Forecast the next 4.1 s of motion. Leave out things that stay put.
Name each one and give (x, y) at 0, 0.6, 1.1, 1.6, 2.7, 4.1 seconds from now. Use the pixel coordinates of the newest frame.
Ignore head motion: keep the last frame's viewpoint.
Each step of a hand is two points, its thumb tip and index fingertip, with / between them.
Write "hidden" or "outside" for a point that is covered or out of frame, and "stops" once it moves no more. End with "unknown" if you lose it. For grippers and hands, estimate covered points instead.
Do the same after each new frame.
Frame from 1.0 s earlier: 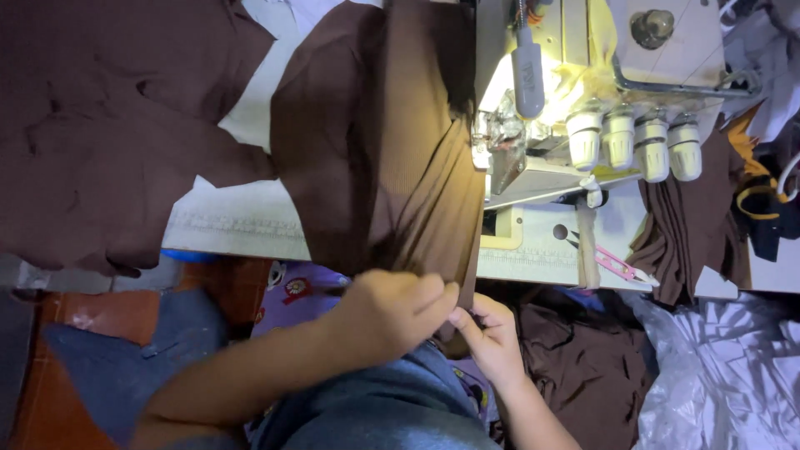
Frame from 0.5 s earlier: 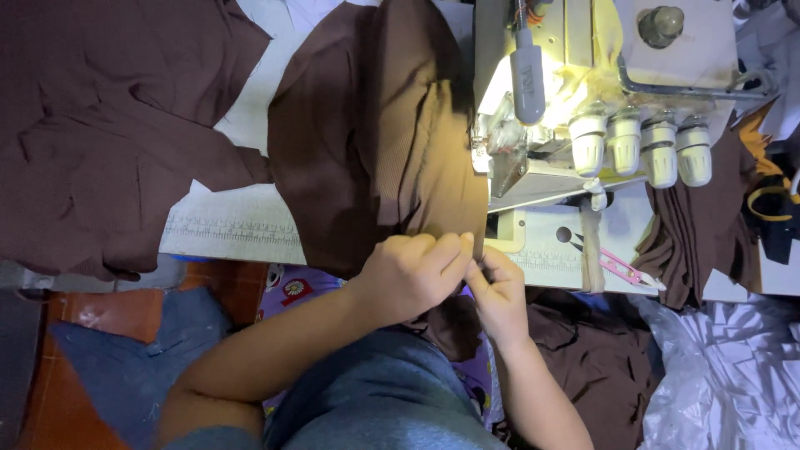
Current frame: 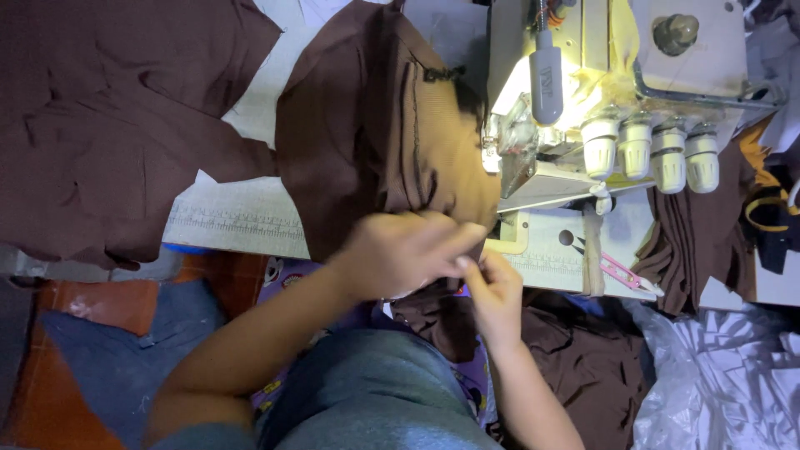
brown garment with white print: (400, 169) (397, 167) (406, 164) (413, 179) (399, 180) (413, 191)
left hand: (454, 247)/(450, 222) (311, 150)/(318, 135) (426, 208)/(425, 204) (446, 264)/(438, 289) (287, 219)/(262, 202) (433, 305)/(462, 288)
right hand: (462, 260)/(459, 270) (425, 303)/(440, 310) (446, 259)/(443, 251) (452, 290)/(445, 293) (431, 265)/(429, 253) (443, 330)/(442, 330)

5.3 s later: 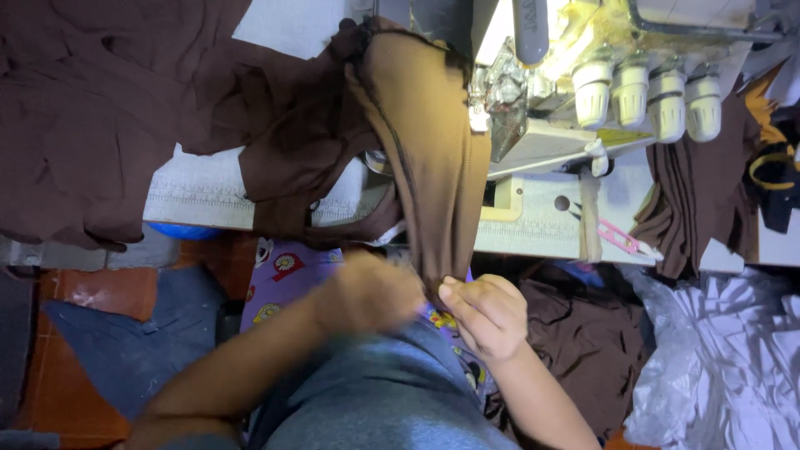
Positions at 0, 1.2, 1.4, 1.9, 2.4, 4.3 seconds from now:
brown garment with white print: (400, 156) (373, 98) (367, 112) (348, 179) (354, 196) (379, 253)
left hand: (412, 304)/(415, 274) (434, 164)/(459, 162) (432, 122)/(458, 126) (447, 240)/(450, 221) (447, 220)/(459, 219) outside
right hand: (445, 298)/(442, 292) (477, 183)/(472, 173) (476, 167)/(487, 148) (484, 220)/(464, 207) (522, 244)/(533, 212) (590, 349)/(591, 348)

